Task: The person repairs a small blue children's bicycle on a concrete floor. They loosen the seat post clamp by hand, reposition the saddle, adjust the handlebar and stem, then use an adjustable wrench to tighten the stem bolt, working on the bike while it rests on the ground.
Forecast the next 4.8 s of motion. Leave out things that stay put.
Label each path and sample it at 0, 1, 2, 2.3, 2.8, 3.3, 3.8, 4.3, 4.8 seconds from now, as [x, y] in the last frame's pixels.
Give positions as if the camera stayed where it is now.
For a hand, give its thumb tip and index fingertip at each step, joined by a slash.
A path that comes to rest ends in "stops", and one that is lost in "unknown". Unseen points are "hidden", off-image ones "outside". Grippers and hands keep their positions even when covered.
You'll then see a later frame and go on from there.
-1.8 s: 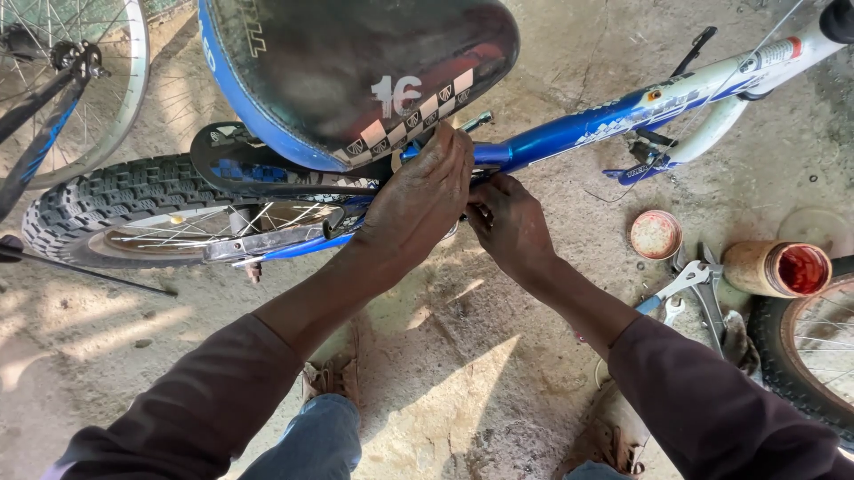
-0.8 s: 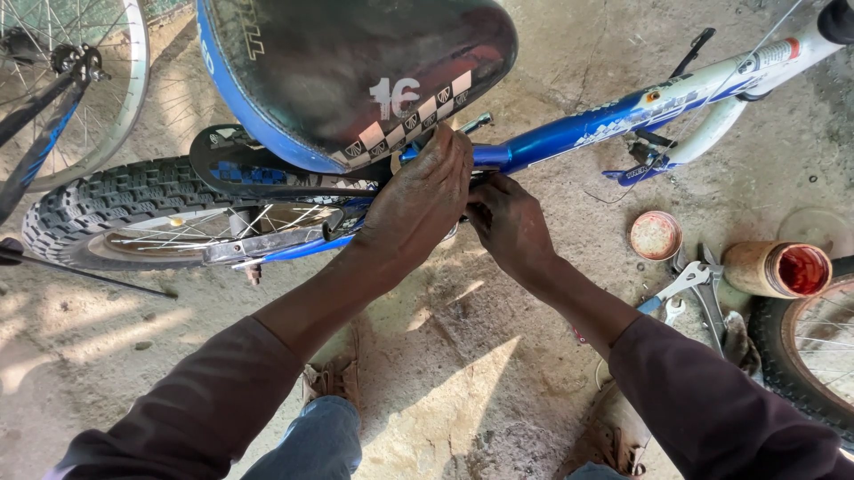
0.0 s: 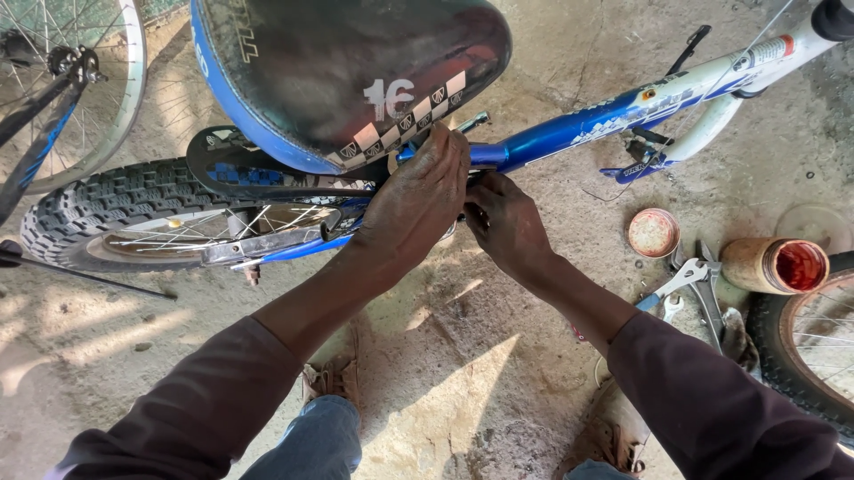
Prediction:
small blue and white children's bicycle: [511, 153] [511, 153] [511, 153] [511, 153] [511, 153] [511, 153] [511, 153] [479, 155] [452, 215]
red-handled screwdriver: [576, 333] [576, 333] [576, 333] [576, 333] [576, 333] [576, 333] [546, 282] outside hidden
left hand: [442, 164]/[457, 131] [433, 161]/[452, 129] [447, 155]/[467, 121] [431, 150]/[452, 114] [451, 158]/[476, 125] [441, 170]/[466, 138] [416, 166]/[429, 134] [475, 210]/[433, 121] [378, 103]/[307, 18]
right hand: [463, 203]/[461, 196] [457, 204]/[463, 192] [468, 194]/[469, 191] [462, 198]/[468, 190] [464, 197]/[469, 194] [508, 210]/[509, 208] [568, 317]/[577, 306] [633, 332]/[637, 302] [509, 214]/[508, 205]

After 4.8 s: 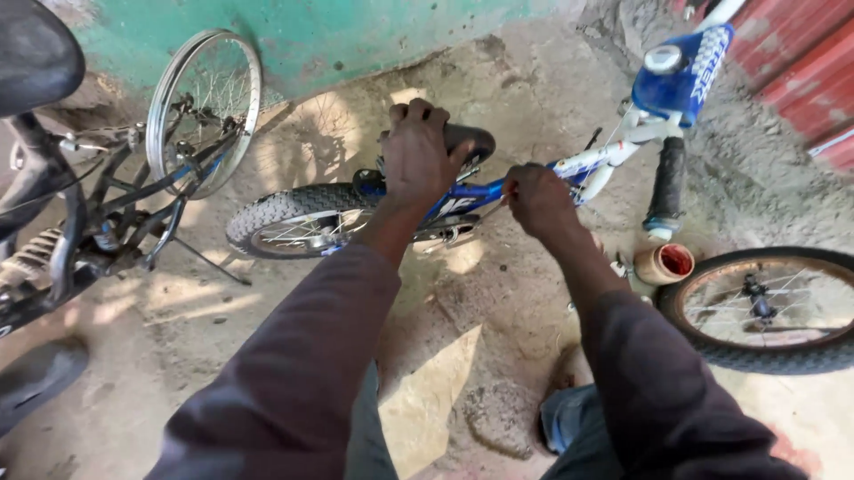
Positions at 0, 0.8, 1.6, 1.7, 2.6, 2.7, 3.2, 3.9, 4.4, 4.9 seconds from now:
red-handled screwdriver: [502, 203] [491, 174] [487, 186] [487, 187] [490, 184] [488, 183] [495, 189] [493, 183] [498, 190] [493, 191]
left hand: [469, 146]/[444, 121] [461, 154]/[440, 105] stops
right hand: [511, 198]/[511, 194] [509, 181]/[504, 181] [506, 189]/[500, 191] [506, 189]/[500, 191] [519, 188]/[508, 187] [516, 184]/[509, 185] [515, 182]/[520, 186] [517, 182]/[514, 184] [516, 174]/[535, 172] [517, 183]/[519, 175]

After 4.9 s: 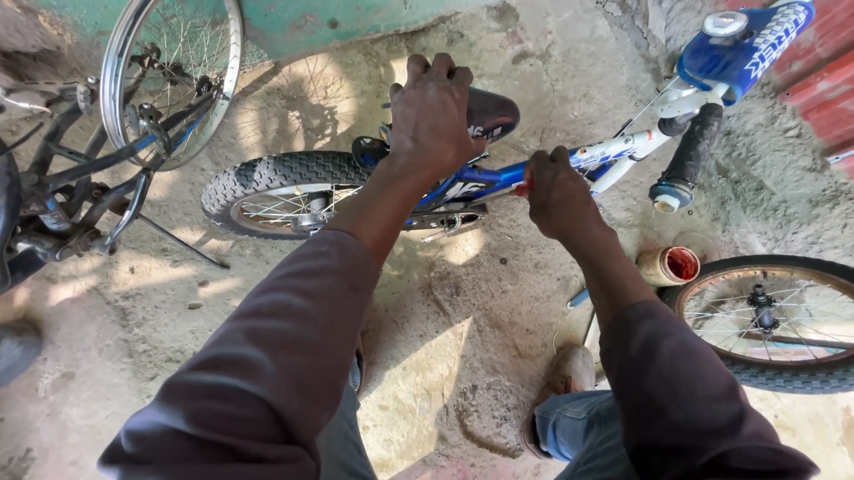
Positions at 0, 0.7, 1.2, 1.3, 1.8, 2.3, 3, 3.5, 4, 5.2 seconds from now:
red-handled screwdriver: [518, 189] [519, 181] [516, 193] [521, 191] [524, 190] [528, 190] [539, 178] [534, 187] [514, 189] hidden
right hand: [533, 177]/[536, 168] [523, 172]/[534, 175] [521, 179]/[541, 169] [527, 180]/[535, 173] [523, 178]/[541, 172] [533, 181]/[531, 176] [539, 179]/[536, 180] [512, 185]/[522, 187] [525, 194]/[538, 201] [508, 186]/[516, 183]

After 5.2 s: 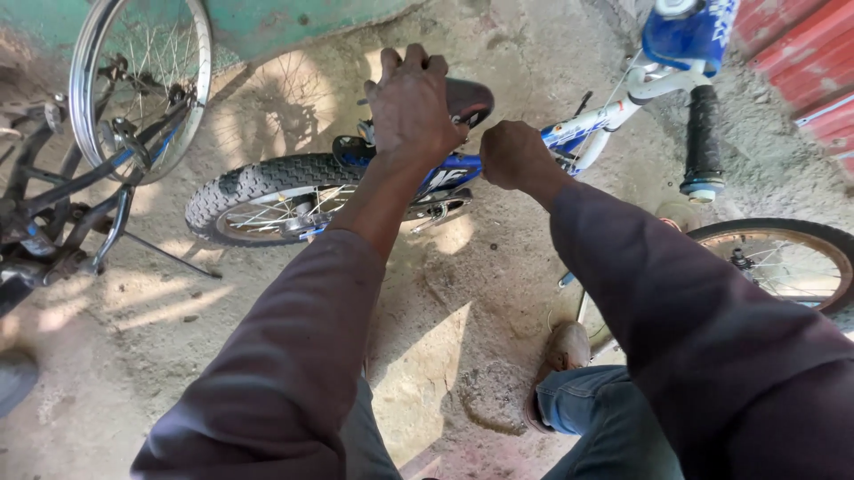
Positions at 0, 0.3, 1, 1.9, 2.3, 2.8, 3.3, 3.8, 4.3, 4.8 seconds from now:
small blue and white children's bicycle: [472, 165] [493, 162] [518, 150] [482, 160] [490, 165] [517, 171] [523, 172] [579, 211] [726, 140] [583, 127]
left hand: [458, 125]/[432, 70] [464, 118]/[438, 77] [471, 124]/[436, 87] [469, 123]/[443, 77] [434, 80]/[386, 60] [447, 117]/[404, 120] [438, 105]/[422, 136] [461, 3]/[427, 67] outside outside/[527, 9]
right hand: [494, 164]/[502, 160] [497, 192]/[500, 198] [466, 177]/[479, 187] [522, 202]/[533, 209] [629, 216]/[622, 221] [685, 88]/[679, 102] [695, 84]/[685, 93] outside outside [852, 105]/[822, 80]

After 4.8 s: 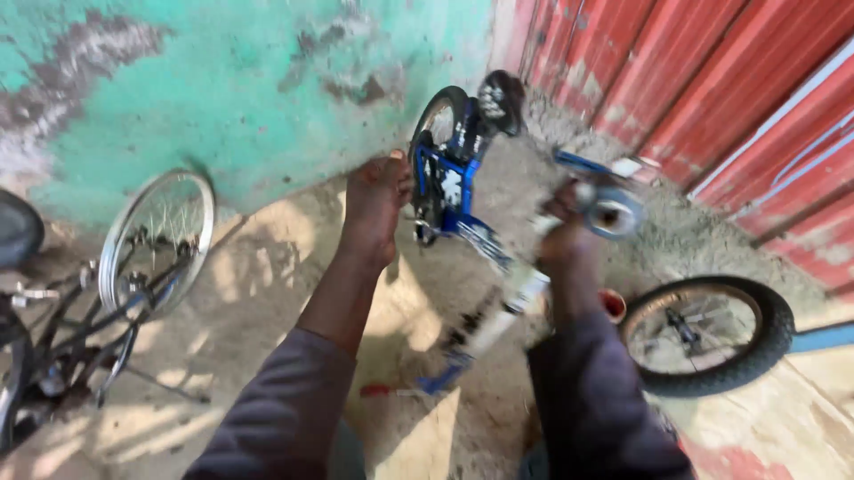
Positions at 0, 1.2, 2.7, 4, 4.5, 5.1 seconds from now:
small blue and white children's bicycle: [470, 229] [420, 202] [455, 211] [466, 189] [441, 207] [465, 190]
left hand: [401, 159]/[401, 171] [425, 250]/[439, 253] [403, 263]/[413, 263] [415, 272]/[421, 274] [471, 215]/[474, 218] [465, 229]/[470, 237]
right hand: [622, 195]/[598, 183] [383, 275]/[395, 246] [422, 259]/[454, 211] [443, 218]/[482, 180] [355, 252]/[379, 196] [467, 218]/[478, 178]

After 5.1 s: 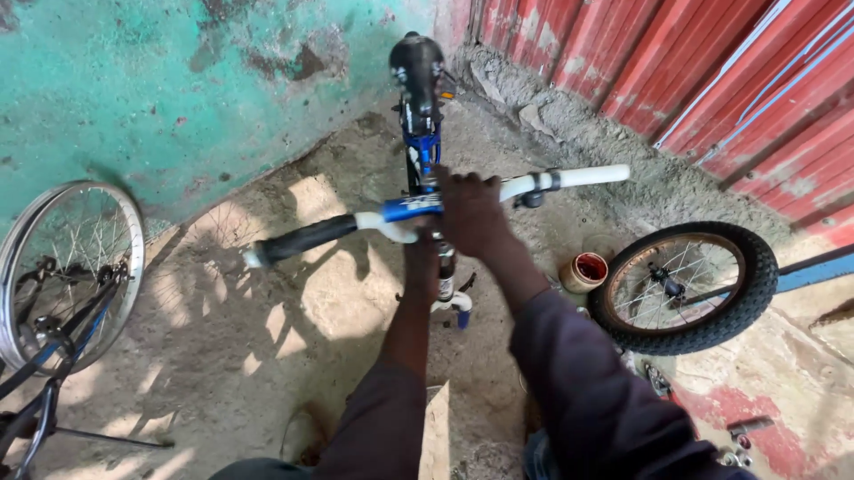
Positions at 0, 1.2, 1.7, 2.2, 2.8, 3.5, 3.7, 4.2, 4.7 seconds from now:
small blue and white children's bicycle: [424, 180] [426, 177] [436, 204] [444, 226] [451, 249] stops
left hand: [430, 227]/[437, 235] [424, 222]/[400, 184] [426, 232]/[403, 210] [463, 241]/[461, 218] [477, 312]/[474, 295] [636, 445]/[637, 422] [678, 479]/[679, 461] [640, 454]/[633, 437] [533, 433]/[534, 427]
right hand: [431, 220]/[437, 172] [473, 209]/[483, 194] [486, 227]/[488, 206] [532, 227]/[523, 217] [591, 294]/[576, 285] outside outside outside [648, 392]/[663, 391]

